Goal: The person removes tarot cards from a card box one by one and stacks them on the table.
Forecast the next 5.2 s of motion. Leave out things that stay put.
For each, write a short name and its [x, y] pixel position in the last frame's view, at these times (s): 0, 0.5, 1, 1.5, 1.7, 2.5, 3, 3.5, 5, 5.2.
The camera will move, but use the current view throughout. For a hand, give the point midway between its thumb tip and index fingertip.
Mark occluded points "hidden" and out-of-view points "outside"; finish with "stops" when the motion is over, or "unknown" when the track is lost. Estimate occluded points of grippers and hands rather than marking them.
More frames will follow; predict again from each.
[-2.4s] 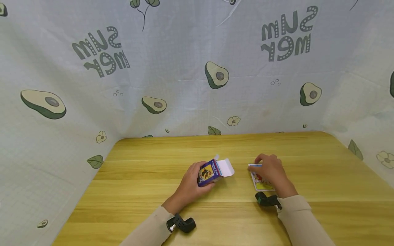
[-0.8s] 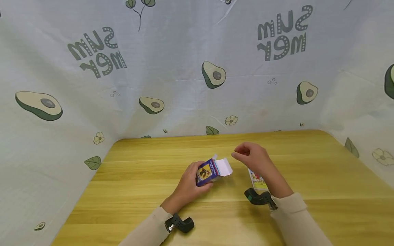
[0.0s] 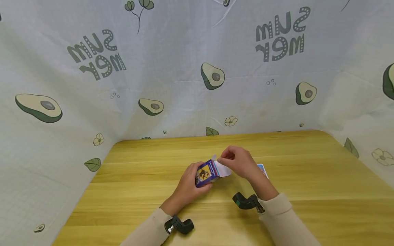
tarot card with red-robed figure: hidden hidden [217, 167] [220, 168] [221, 168] [224, 165] [226, 162] [228, 161] [241, 151] [242, 150]
right hand: [229, 160] [226, 166] [227, 168] [229, 166] [230, 165] [236, 158] [241, 153] [243, 151] [259, 145] [260, 144]

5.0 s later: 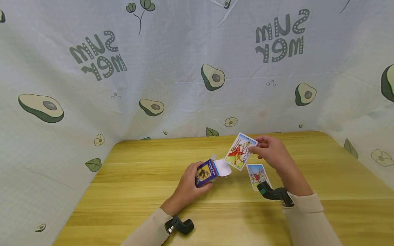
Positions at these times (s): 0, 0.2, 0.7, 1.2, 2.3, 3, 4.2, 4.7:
tarot card with red-robed figure: [241, 151] [242, 151] [250, 152] [255, 158] [261, 172] [260, 174] stops
right hand: [259, 145] [260, 144] [267, 145] [272, 150] [273, 163] [272, 165] [273, 168] [274, 169]

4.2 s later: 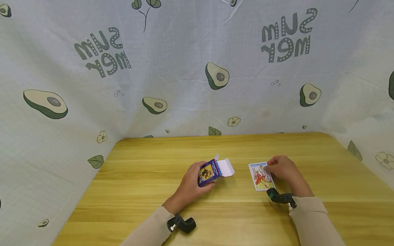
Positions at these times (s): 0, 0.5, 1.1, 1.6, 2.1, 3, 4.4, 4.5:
right hand: [276, 169] [276, 170] [275, 171] [275, 170] [272, 165] [252, 154] [229, 169] [229, 169]

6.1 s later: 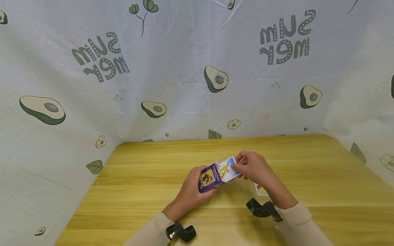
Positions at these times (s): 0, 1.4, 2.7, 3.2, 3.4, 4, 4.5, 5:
tarot card with yellow-green figure, wands and blue sky: [228, 169] [234, 165] [250, 155] [254, 157] [255, 157] [261, 160] [265, 164] [266, 172]
right hand: [241, 167] [251, 158] [269, 147] [272, 149] [273, 148] [274, 150] [277, 155] [278, 162]

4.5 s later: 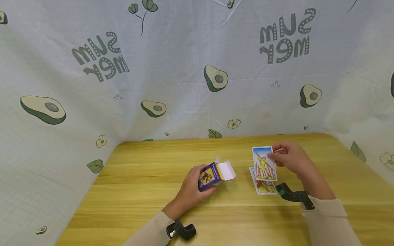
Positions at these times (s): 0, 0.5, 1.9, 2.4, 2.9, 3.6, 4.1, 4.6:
tarot card with yellow-green figure, wands and blue sky: [265, 163] [266, 171] [263, 177] [264, 178] [263, 178] stops
right hand: [277, 154] [278, 162] [276, 169] [276, 169] [277, 170] stops

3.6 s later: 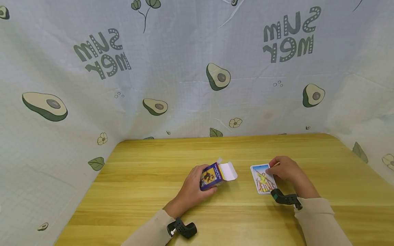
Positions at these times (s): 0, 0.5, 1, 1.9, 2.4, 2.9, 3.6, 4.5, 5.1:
right hand: [277, 171] [278, 172] [278, 173] [273, 166] [262, 160] [253, 158] [242, 159] [231, 170] [232, 172]

